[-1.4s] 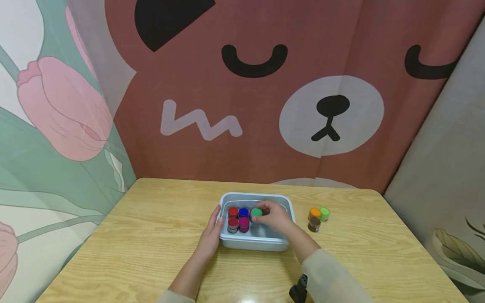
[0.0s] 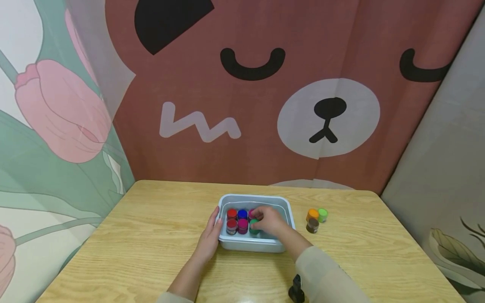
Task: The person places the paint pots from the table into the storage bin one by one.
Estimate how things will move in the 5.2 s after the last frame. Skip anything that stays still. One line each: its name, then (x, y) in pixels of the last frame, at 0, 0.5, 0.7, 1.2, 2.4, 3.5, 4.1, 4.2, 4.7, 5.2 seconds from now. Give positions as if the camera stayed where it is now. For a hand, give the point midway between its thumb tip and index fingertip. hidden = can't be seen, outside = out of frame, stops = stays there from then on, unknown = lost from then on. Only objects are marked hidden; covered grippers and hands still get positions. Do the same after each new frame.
right hand: (253, 222) (254, 219) (257, 214) (270, 204) (306, 200) (318, 217) (314, 220) stops

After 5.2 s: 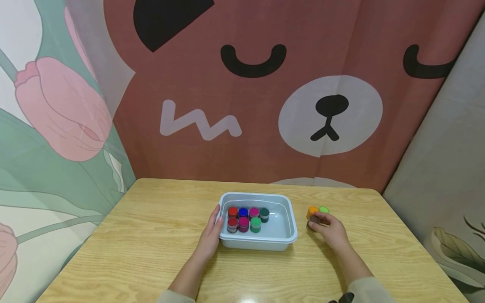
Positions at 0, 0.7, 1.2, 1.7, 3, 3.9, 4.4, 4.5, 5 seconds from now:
brown-lidded paint pot: (313, 221) (311, 214) (304, 207) (293, 205) (271, 211) (268, 216) (268, 218) (268, 218) (267, 225)
right hand: (314, 218) (311, 210) (304, 203) (292, 200) (269, 211) (266, 217) stops

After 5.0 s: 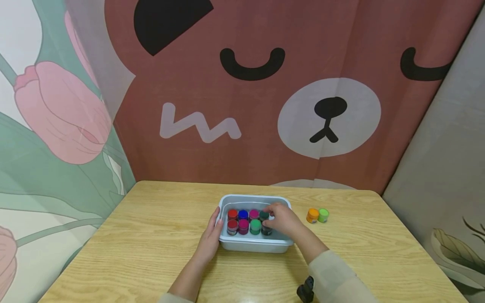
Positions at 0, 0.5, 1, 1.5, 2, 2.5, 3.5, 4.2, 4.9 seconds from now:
lime green paint pot: (323, 215) (323, 215) (323, 215) (323, 215) (323, 215) (323, 215) (324, 214) (327, 214) (319, 205)
right hand: (265, 220) (268, 213) (283, 204) (300, 201) (315, 202) (324, 207) (326, 211) (329, 210) (320, 201)

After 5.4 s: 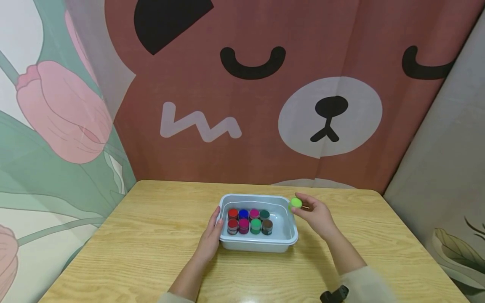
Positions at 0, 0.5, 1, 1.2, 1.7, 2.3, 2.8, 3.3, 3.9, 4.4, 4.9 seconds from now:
lime green paint pot: (296, 205) (269, 210) (256, 217) (254, 220) (249, 224) (249, 227) (250, 227) (248, 230) stops
right hand: (296, 201) (269, 209) (255, 217) (252, 220) (248, 226) (246, 230) (247, 229) (248, 229) (251, 223) (265, 210) (287, 198)

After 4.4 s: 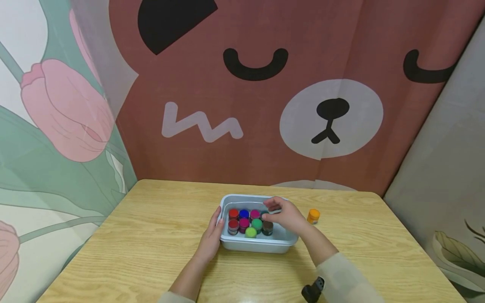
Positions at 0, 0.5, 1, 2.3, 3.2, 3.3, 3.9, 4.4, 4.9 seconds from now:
orange paint pot: (314, 215) (314, 215) (314, 215) (313, 215) (314, 212) (314, 211) (306, 202) (292, 202) (278, 209)
right hand: (266, 211) (288, 199) (306, 199) (316, 211) (315, 209) (314, 207) (305, 198) (291, 199) (276, 208)

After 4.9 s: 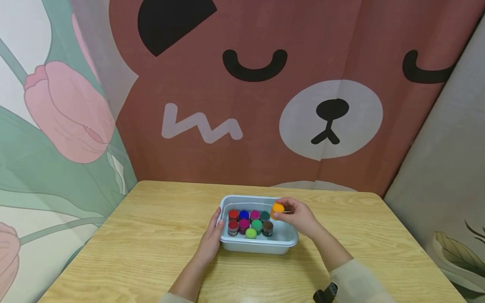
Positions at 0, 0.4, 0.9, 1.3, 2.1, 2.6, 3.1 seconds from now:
orange paint pot: (278, 210) (267, 219) (265, 224) (263, 227) (263, 228) (262, 228) (261, 233)
right hand: (276, 209) (267, 219) (263, 226) (261, 230) stops

